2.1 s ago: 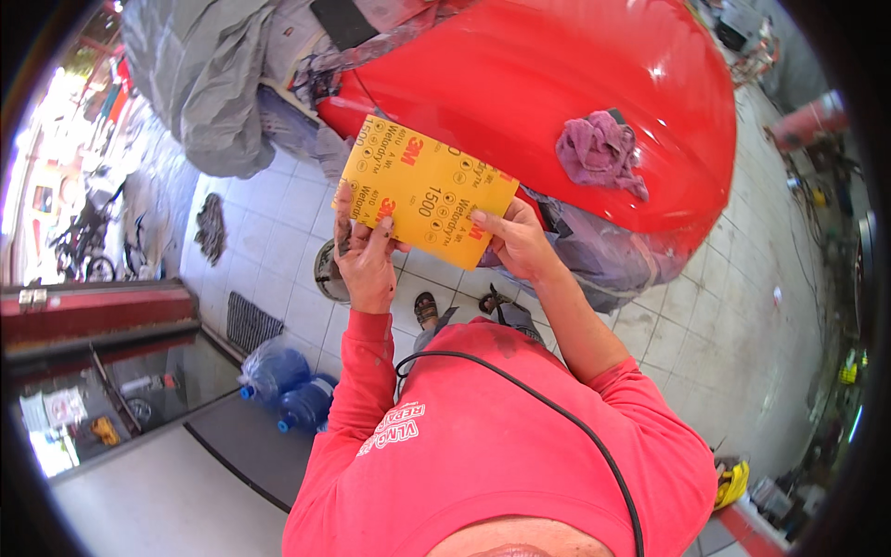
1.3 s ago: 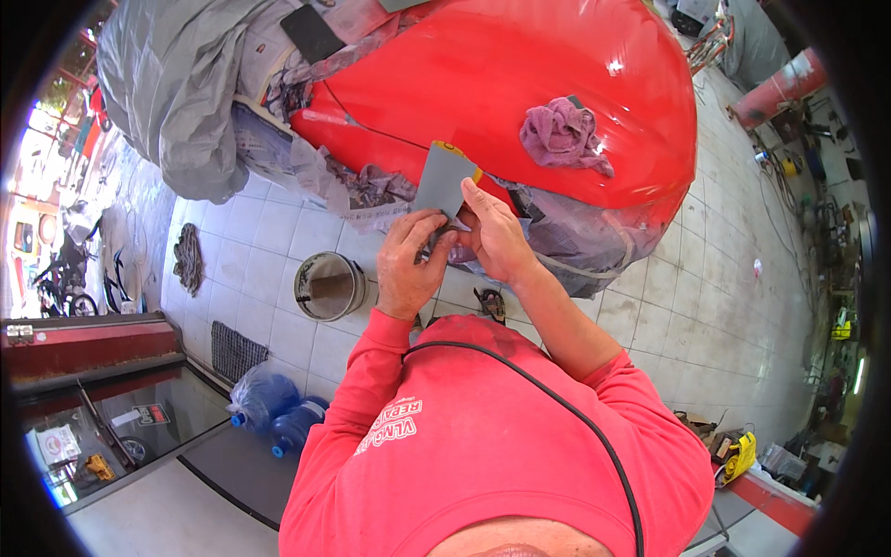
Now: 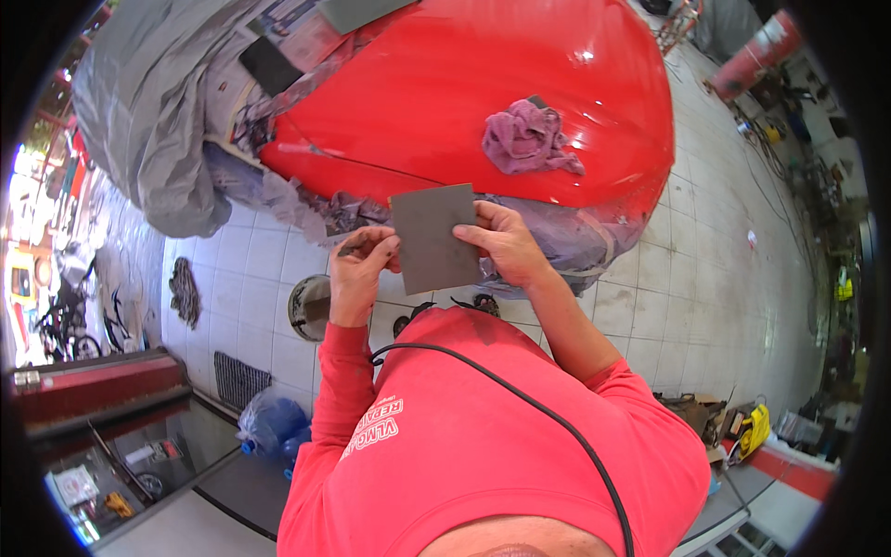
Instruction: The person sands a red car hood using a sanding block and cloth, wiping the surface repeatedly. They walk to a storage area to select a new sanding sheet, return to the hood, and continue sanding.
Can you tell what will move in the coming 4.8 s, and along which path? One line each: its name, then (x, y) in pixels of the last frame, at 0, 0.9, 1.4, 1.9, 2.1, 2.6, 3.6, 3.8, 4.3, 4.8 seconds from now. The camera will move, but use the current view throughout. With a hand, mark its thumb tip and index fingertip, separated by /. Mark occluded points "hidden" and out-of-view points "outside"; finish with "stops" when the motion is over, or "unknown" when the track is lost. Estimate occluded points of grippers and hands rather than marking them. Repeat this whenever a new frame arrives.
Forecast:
yellow-backed sandpaper sheet: (436, 238) (437, 248) (427, 269) (415, 261) (418, 265) (418, 262) (411, 270) (403, 250) (409, 264) (421, 285)
left hand: (390, 240)/(391, 237) (396, 249)/(387, 236) (407, 246)/(404, 241) (391, 237)/(392, 234) (389, 241)/(388, 232) (390, 254)/(389, 245) (395, 268)/(382, 257) (400, 267)/(374, 249) (408, 271)/(406, 266) (414, 279)/(411, 276)
right hand: (457, 228)/(449, 217) (459, 227)/(456, 228) (424, 250)/(426, 244) (425, 247)/(425, 239) (429, 246)/(427, 241) (439, 243)/(434, 239) (426, 247)/(419, 238) (417, 232)/(411, 219) (412, 264)/(409, 236) (427, 272)/(413, 250)

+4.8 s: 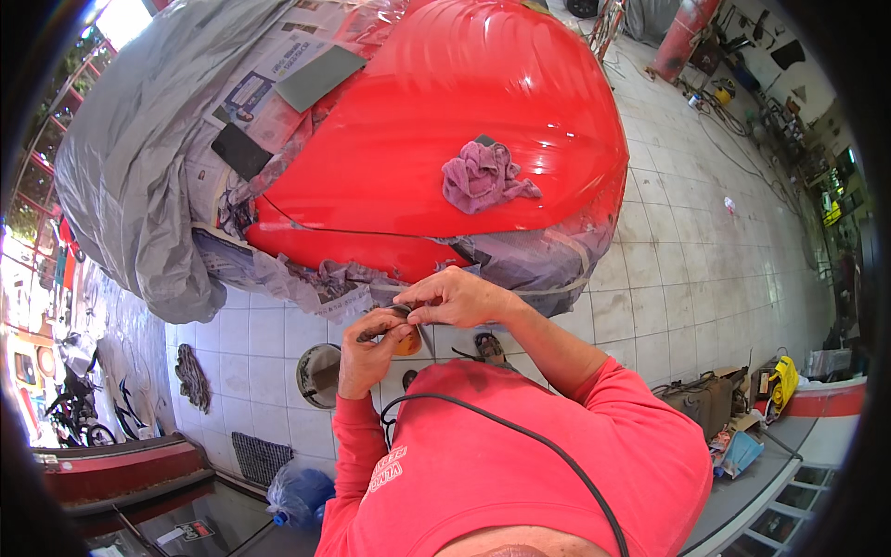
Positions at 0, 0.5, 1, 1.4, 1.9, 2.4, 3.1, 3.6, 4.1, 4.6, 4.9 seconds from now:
yellow-backed sandpaper sheet: (412, 331) (408, 331) (418, 334) (402, 345) (304, 352) (386, 397) (453, 319) (639, 294) (687, 263) (660, 245) (672, 251)
yellow-backed sandpaper piece: hidden hidden hidden hidden (407, 225) (305, 83) stops
left hand: (405, 327)/(402, 325) (382, 321)/(377, 313) (392, 309)/(390, 306) (378, 310)/(381, 309) (265, 343)/(272, 340) (349, 414)/(355, 414) (434, 334)/(425, 321) (624, 303)/(616, 294) (668, 272)/(662, 265) (458, 190)/(432, 161) (471, 156)/(465, 144)
right hand: (415, 318)/(399, 301) (407, 309)/(410, 302) (403, 307)/(408, 299) (390, 311)/(391, 306) (420, 172)/(420, 177) (327, 71)/(335, 76) (582, 298)/(559, 295) (656, 300)/(642, 294) (696, 265)/(690, 262) (673, 245)/(667, 241) (684, 255)/(678, 251)

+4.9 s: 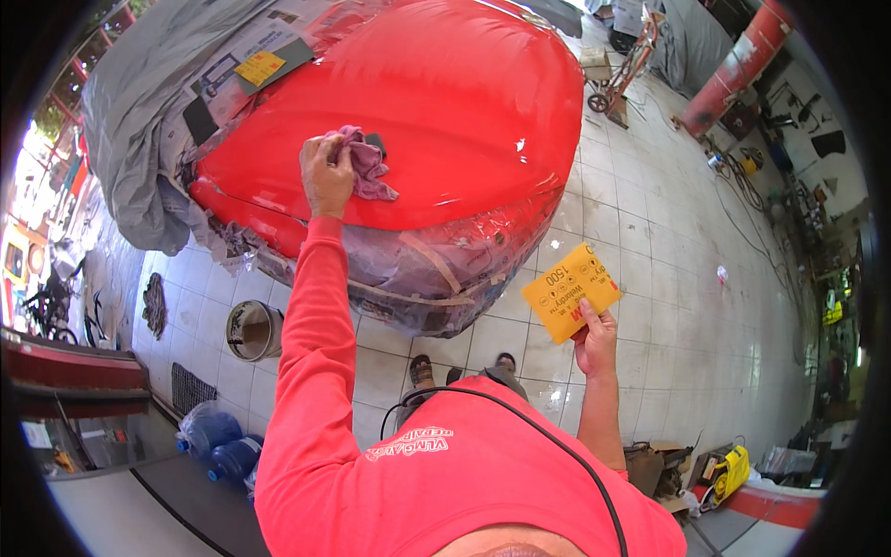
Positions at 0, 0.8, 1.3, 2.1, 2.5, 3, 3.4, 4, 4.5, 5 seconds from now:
yellow-backed sandpaper sheet: (571, 292) (536, 249) (464, 239) (369, 260) (369, 271) (363, 282) (300, 261) (330, 247) (346, 262) (320, 278)
dark sanding block: (374, 145) (411, 182) (419, 233) (368, 265) (368, 274) (362, 284) (299, 262) (313, 251) (226, 108) (231, 104)
pink cloth: (362, 164) (437, 162) (437, 162) (437, 162) (437, 162) (420, 165) (391, 162) (400, 160) stops
left hand: (349, 149)/(343, 137) (426, 187)/(405, 164) (426, 229)/(418, 205) (356, 258)/(375, 250) (363, 269)/(351, 239) (361, 285)/(338, 245) (293, 245)/(277, 220) (316, 238)/(311, 206) (214, 103)/(213, 107) (294, 264)/(308, 260)
right hand: (586, 301)/(579, 295) (557, 251)/(545, 240) (471, 237)/(458, 230) (376, 303)/(374, 243) (379, 312)/(368, 238) (410, 177)/(428, 136) (384, 163)/(394, 121) (330, 252)/(321, 236) (353, 261)/(355, 252) (330, 273)/(329, 268)

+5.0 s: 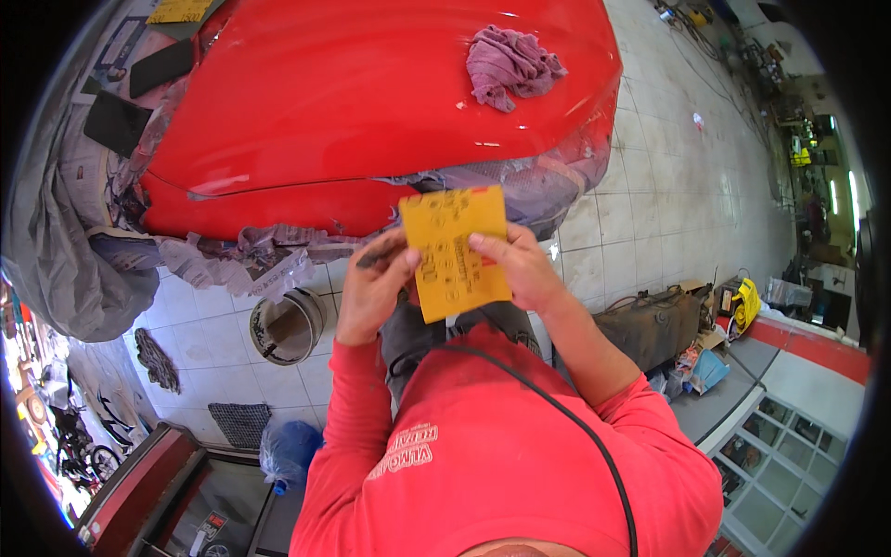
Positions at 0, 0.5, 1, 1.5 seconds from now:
yellow-backed sandpaper sheet: (457, 252) (425, 304) (436, 307) (448, 303)
left hand: (410, 249)/(417, 233) (387, 319)/(390, 299) (405, 316)/(405, 304) (408, 319)/(404, 302)
right hand: (472, 241)/(457, 233) (442, 280)/(425, 286) (458, 284)/(439, 293) (466, 292)/(452, 296)

